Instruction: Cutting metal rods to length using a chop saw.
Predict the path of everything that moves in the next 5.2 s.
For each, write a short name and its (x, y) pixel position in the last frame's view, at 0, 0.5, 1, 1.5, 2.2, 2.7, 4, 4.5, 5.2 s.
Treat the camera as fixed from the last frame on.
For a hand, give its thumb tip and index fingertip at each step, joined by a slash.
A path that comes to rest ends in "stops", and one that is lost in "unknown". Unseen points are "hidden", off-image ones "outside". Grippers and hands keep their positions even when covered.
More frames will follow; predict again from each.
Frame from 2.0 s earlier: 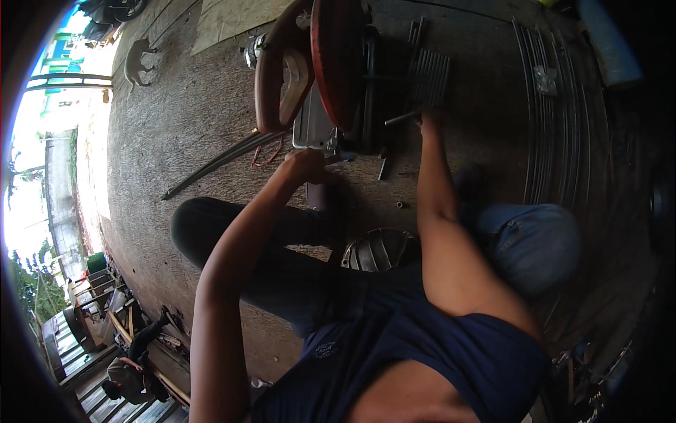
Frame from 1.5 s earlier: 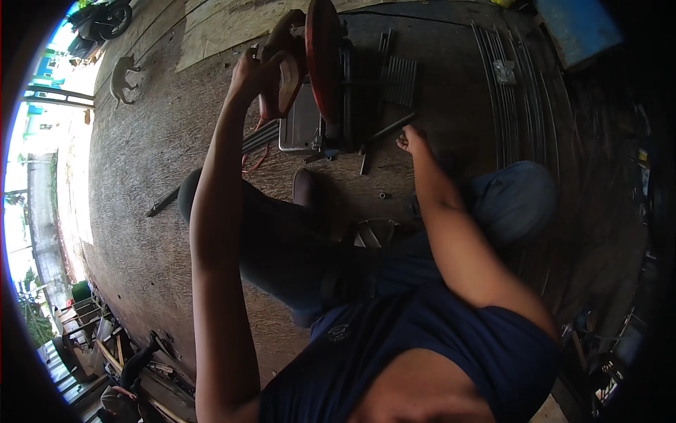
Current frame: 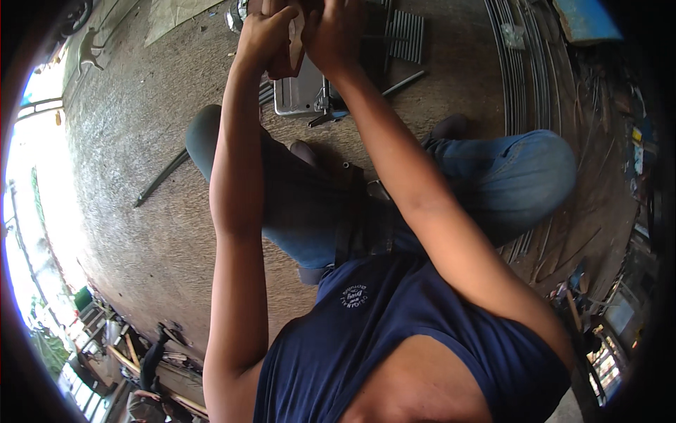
left hand: (290, 13)/(285, 25) (289, 12)/(283, 21) (285, 17)/(273, 27) (286, 22)/(281, 32) (287, 33)/(278, 42) (291, 37)/(282, 46) (302, 36)/(286, 48) (296, 41)/(287, 52) (295, 40)/(284, 57)
right hand: outside outside (300, 3)/outside (303, 4)/outside (315, 1)/outside outside (300, 9)/outside stops

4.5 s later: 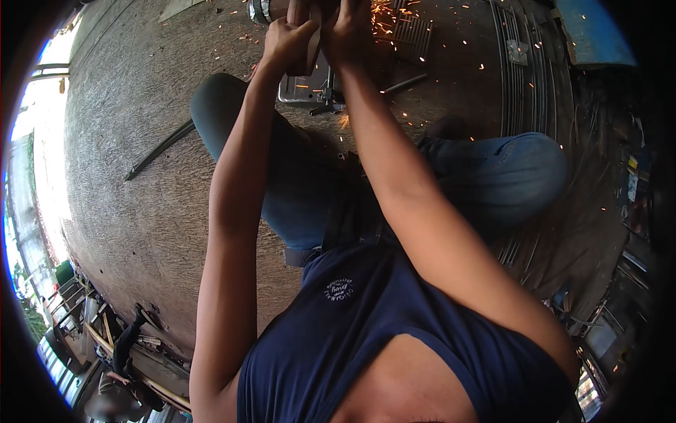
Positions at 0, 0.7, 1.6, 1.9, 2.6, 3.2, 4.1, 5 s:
chop saw with red blade guard: (327, 34) (326, 36) (322, 39) (322, 40) (320, 42) (320, 48) (346, 26) (341, 9)
short gray metal rod: (415, 35) (415, 35) (415, 35) (415, 35) (415, 35) (415, 35) (415, 35) (406, 51)
left hand: (310, 27)/(299, 37) (309, 26)/(296, 41) (309, 29)/(292, 39) (309, 29)/(298, 40) (309, 31)/(296, 41) (310, 36)/(297, 42) outside outside
right hand: outside outside outside outside outside (322, 2)/outside (447, 6)/(447, 6) (399, 65)/(395, 64)

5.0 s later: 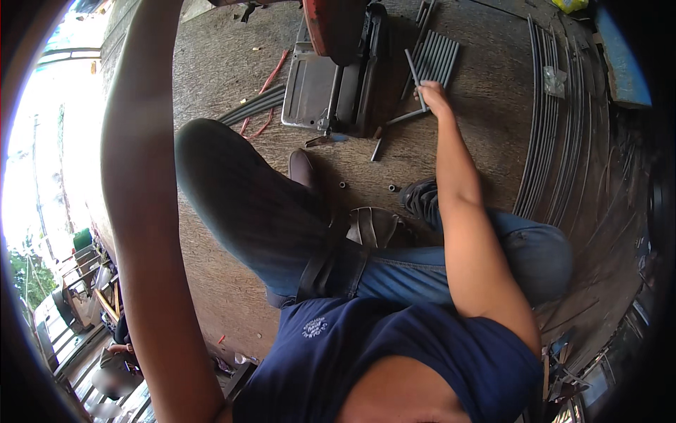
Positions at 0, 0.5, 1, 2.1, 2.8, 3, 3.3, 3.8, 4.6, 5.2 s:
chop saw with red blade guard: (333, 34) (335, 22) (337, 16) (333, 33) (331, 40) (333, 42) (330, 45) stops
short gray metal rod: (416, 80) (449, 87) (464, 87) (442, 81) (406, 77) (400, 76) (394, 76) stops
right hand: (419, 88)/(415, 86) (449, 66)/(434, 75) (463, 71)/(447, 80) (437, 83)/(436, 88) (402, 77)/(411, 86) (394, 75)/(403, 84) (386, 72)/(400, 86) (385, 71)/(398, 82) stops

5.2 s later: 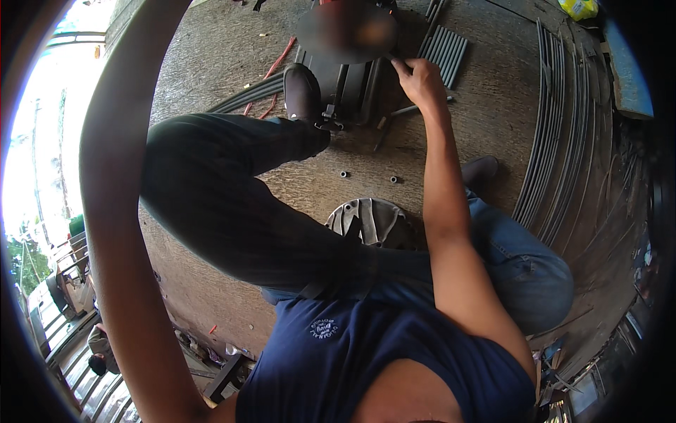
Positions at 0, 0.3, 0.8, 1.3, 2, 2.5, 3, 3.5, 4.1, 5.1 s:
short gray metal rod: (400, 62) (400, 64) (426, 69) (405, 66) (399, 67) (399, 67) (399, 66) (400, 66) (401, 76) (408, 77)
right hand: (393, 61)/(404, 70) (394, 62)/(403, 72) (421, 64)/(422, 85) (397, 64)/(406, 79) (391, 63)/(403, 75) (392, 65)/(404, 74) (391, 66)/(402, 69) (392, 65)/(402, 67) (391, 74)/(400, 81) (411, 75)/(407, 93)

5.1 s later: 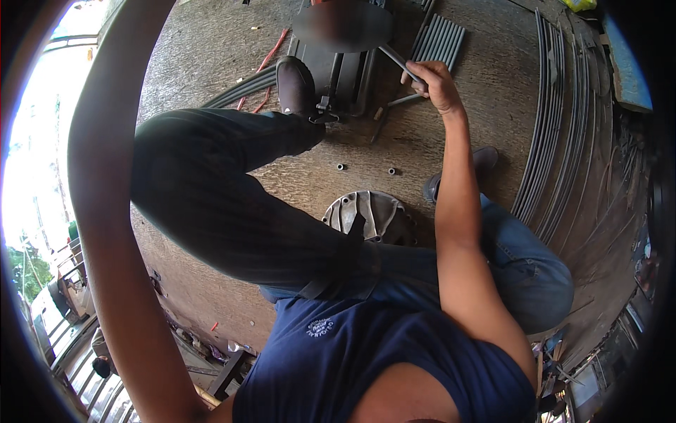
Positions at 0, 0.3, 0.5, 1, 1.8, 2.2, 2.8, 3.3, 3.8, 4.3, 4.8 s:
short gray metal rod: (405, 66) (406, 61) (405, 57) (400, 52) (401, 48) (402, 47) (403, 40) (405, 53) (408, 64) (407, 59) (401, 48)
right hand: (408, 64)/(404, 82) (405, 59)/(408, 77) (399, 57)/(406, 68) (392, 50)/(399, 50) (393, 47)/(399, 43) (392, 46)/(397, 42) (394, 38)/(402, 39) (393, 50)/(400, 52) (416, 64)/(420, 84) (408, 61)/(413, 68) (393, 47)/(402, 45)

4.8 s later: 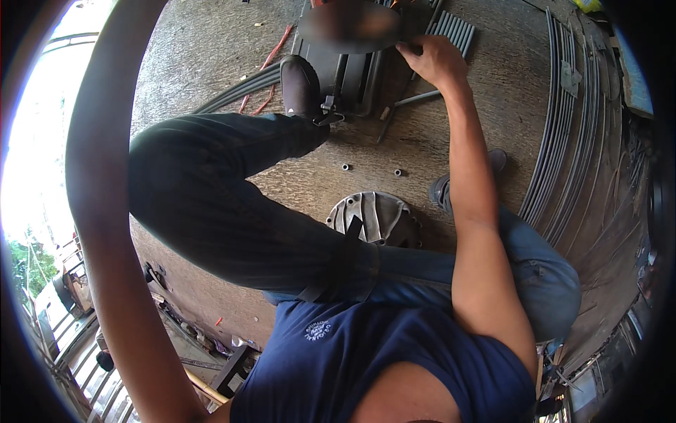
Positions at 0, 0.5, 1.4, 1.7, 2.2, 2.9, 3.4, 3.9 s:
short gray metal rod: (409, 47) (408, 45) (406, 46) (405, 49) (404, 49) (406, 61) (433, 66) (439, 58)
right hand: (400, 45)/(409, 44) (400, 44)/(408, 43) (400, 47)/(408, 47) (398, 48)/(407, 49) (399, 48)/(406, 52) (397, 59)/(407, 72) (442, 70)/(431, 87) (450, 61)/(435, 79)

